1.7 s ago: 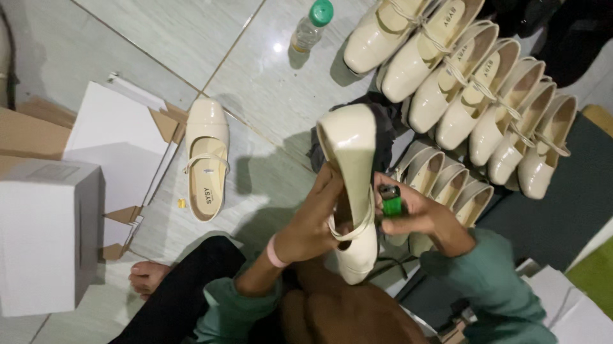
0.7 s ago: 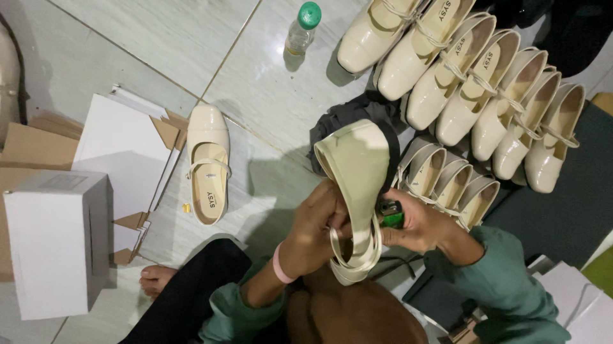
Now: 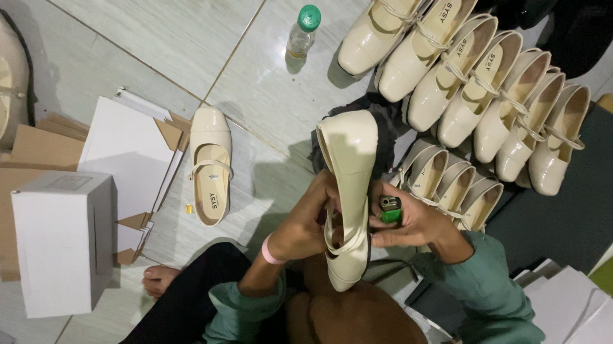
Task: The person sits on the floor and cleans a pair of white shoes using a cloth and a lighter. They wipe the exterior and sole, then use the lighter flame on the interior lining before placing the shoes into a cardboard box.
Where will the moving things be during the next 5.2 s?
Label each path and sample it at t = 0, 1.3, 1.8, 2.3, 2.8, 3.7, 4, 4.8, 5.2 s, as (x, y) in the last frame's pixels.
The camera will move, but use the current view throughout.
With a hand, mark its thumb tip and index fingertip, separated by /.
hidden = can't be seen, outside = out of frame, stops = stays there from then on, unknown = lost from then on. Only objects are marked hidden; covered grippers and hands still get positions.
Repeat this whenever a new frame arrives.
white Mary Jane shoe: (349, 196) (277, 158) (274, 155) (274, 155) (215, 73) (216, 166) (157, 218) (130, 235) (109, 249)
white Mary Jane shoe: (211, 165) (211, 165) (211, 165) (211, 165) (211, 165) (227, 211) (197, 257) (243, 220) (274, 237)
green lighter: (391, 209) (322, 255) (267, 222) outside stops
white cardboard shoe box: (63, 243) (63, 243) (51, 241) outside outside outside outside stops
left hand: (358, 230)/(346, 205) (271, 185)/(266, 192) (39, 159)/outside (51, 160)/(49, 151) (33, 190)/outside (89, 279)/(66, 270) (113, 292)/(100, 275) (149, 277)/(145, 260) (176, 302)/(147, 280)
right hand: (375, 240)/(362, 204) (331, 251)/(331, 238) (306, 161)/(316, 148) (233, 137)/(230, 116) (151, 105)/(191, 60) (224, 205)/(213, 205) (172, 242)/(148, 251) (245, 214)/(237, 213) (257, 229)/(251, 217)

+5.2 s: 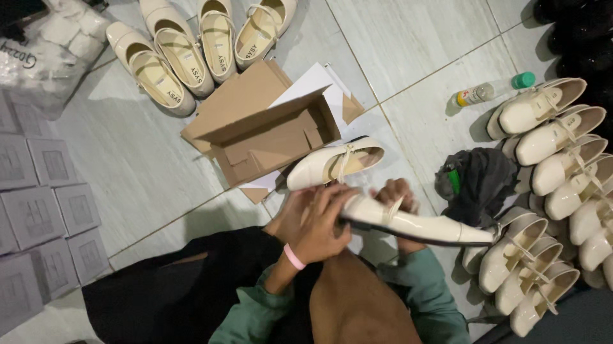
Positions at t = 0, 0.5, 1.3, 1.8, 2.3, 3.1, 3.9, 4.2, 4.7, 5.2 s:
white Mary Jane shoe: (335, 163) (331, 170) (327, 168) (331, 190) (329, 190) (330, 194) (322, 189) (326, 191) (334, 183) (338, 182)
white Mary Jane shoe: (414, 223) (364, 222) (336, 190) (330, 211) (328, 211) (325, 216) (323, 214) (324, 217) (333, 209) (336, 207)
green lighter: (454, 181) (454, 181) (454, 181) (454, 181) (454, 181) (454, 181) (439, 186) (416, 196) (408, 201) (412, 203)
left hand: (345, 228)/(354, 194) (326, 248)/(324, 203) (313, 220)/(283, 173) (295, 228)/(288, 182) (301, 227)/(290, 188) (300, 235)/(295, 192) (308, 238)/(296, 193) (313, 241)/(304, 199) (313, 236)/(300, 189) (303, 231)/(299, 187)
right hand: (410, 208)/(403, 201) (356, 195)/(353, 170) (373, 199)/(364, 148) (363, 219)/(379, 170) (368, 209)/(376, 172) (358, 212)/(376, 179) (439, 190)/(452, 179) (412, 194)/(419, 192) (395, 217)/(405, 203) (408, 210)/(427, 200)

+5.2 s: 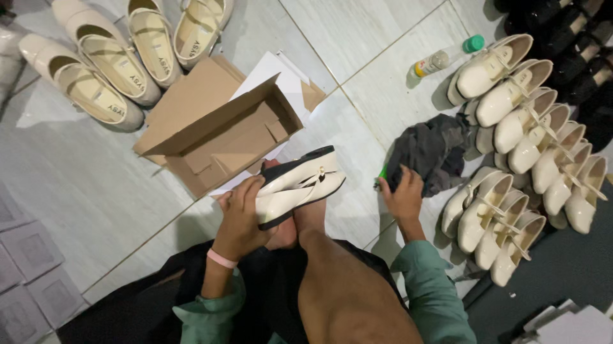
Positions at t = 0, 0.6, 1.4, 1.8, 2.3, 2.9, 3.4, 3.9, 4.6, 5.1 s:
white Mary Jane shoe: (301, 197) (296, 199) (300, 207) (299, 205) (302, 202) (303, 206) (302, 205) (300, 209) (296, 211) (300, 205)
green lighter: (381, 179) (380, 182) (378, 191) stops
dark grey cloth: (428, 155) (415, 169) (423, 114) (418, 115) (393, 130) (379, 137) (357, 166) (350, 167) stops
clear bottle with green cap: (446, 57) (446, 57) (430, 68) (431, 68) (438, 111) (363, 98) (359, 94) stops
left hand: (274, 225)/(261, 181) (272, 227)/(261, 180) (290, 234)/(268, 187) (291, 228)/(267, 185) (294, 224)/(267, 181) (294, 229)/(273, 187) (294, 229)/(275, 184) (291, 233)/(275, 186) (292, 235)/(272, 188) (297, 235)/(278, 191)
right hand: (385, 182)/(402, 170) (456, 182)/(453, 192) (447, 70)/(484, 62) (466, 71)/(518, 83) (456, 120)/(437, 101) (383, 97)/(399, 91) (338, 227)/(343, 220) (329, 222)/(322, 210) (322, 226)/(319, 214) (316, 230)/(313, 218)

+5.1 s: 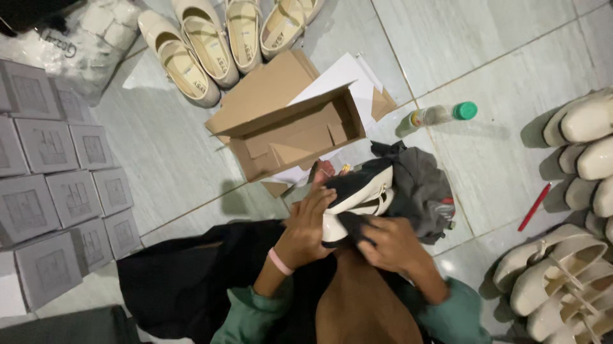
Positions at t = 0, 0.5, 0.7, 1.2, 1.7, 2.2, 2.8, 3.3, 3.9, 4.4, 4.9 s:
white Mary Jane shoe: (357, 186) (356, 189) (356, 185) (354, 184) (355, 185) (355, 184) (353, 188) (356, 186) (366, 180) (373, 176) (359, 162)
white Mary Jane shoe: (351, 214) (351, 217) (349, 218) (349, 215) (345, 217) (351, 212) (347, 219) (348, 218) (367, 214) (377, 211) (363, 199)
dark grey cloth: (415, 189) (412, 195) (414, 190) (412, 189) (414, 191) (415, 188) (411, 189) (410, 190) (411, 189) (411, 170) (418, 178)
clear bottle with green cap: (442, 115) (442, 115) (442, 115) (442, 115) (442, 115) (442, 115) (442, 115) (442, 115) (442, 115) (435, 99) (464, 139)
left hand: (341, 244)/(332, 196) (337, 240)/(327, 193) (340, 245)/(326, 195) (333, 236)/(320, 191) (337, 240)/(323, 193) (337, 243)/(324, 194) (337, 240)/(322, 194) (337, 234)/(328, 194) (358, 238)/(351, 192) (365, 239)/(361, 191) (352, 224)/(350, 175)
right hand: (361, 243)/(360, 230) (355, 242)/(358, 231) (366, 238)/(368, 227) (388, 224)/(385, 210) (371, 227)/(367, 213) (353, 243)/(352, 229) (361, 229)/(366, 218) (349, 234)/(355, 221) (436, 167)/(439, 168) (421, 109)/(450, 102) (510, 143)/(498, 139)

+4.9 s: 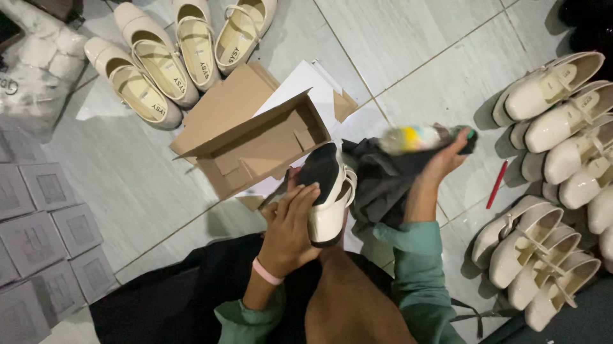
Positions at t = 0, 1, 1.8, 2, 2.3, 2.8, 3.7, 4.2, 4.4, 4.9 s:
white Mary Jane shoe: (323, 176) (325, 174) (326, 179) (325, 179) (324, 178) (322, 180) (314, 179) (311, 180) (304, 181) (311, 180)
white Mary Jane shoe: (331, 212) (331, 208) (330, 211) (329, 210) (328, 209) (324, 216) (320, 212) (317, 211) (312, 209) (317, 212)
dark grey cloth: (388, 177) (385, 180) (379, 189) (378, 189) (378, 190) (378, 188) (394, 165) (399, 168) stops
clear bottle with green cap: (421, 139) (416, 110) (416, 110) (416, 110) (416, 110) (416, 110) (413, 105) (451, 126) (471, 136) (433, 117)
left hand: (325, 237)/(315, 191) (334, 224)/(317, 179) (327, 237)/(316, 191) (328, 236)/(316, 192) (324, 240)/(313, 194) (319, 247)/(309, 197) (314, 245)/(297, 204) (307, 239)/(282, 207) (294, 233)/(268, 201) (313, 242)/(285, 204)
right hand: (467, 134)/(456, 131) (413, 147)/(420, 139) (343, 227)/(355, 226) (340, 234)/(345, 227) (341, 227)/(348, 225) (342, 225)/(350, 221) (416, 99)/(432, 97) (466, 126)/(457, 127) (453, 135)/(441, 134) (456, 107)/(459, 114)

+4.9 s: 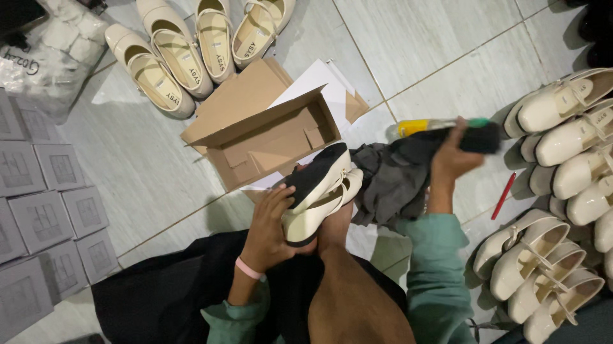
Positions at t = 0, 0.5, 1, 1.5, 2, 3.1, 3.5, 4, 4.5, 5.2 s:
dark grey cloth: (402, 175) (384, 183) (383, 187) (382, 187) (383, 187) (379, 186) (381, 184) (379, 185) stops
clear bottle with green cap: (439, 126) (421, 127) stops
right hand: (460, 119)/(463, 126) (352, 209)/(365, 204) (331, 215)/(340, 216) (332, 217)/(337, 213) (337, 220)/(338, 213) (332, 217)/(339, 214) (330, 217)/(334, 209) (332, 218)/(336, 220) (329, 216)/(327, 215) (328, 218)/(327, 217)

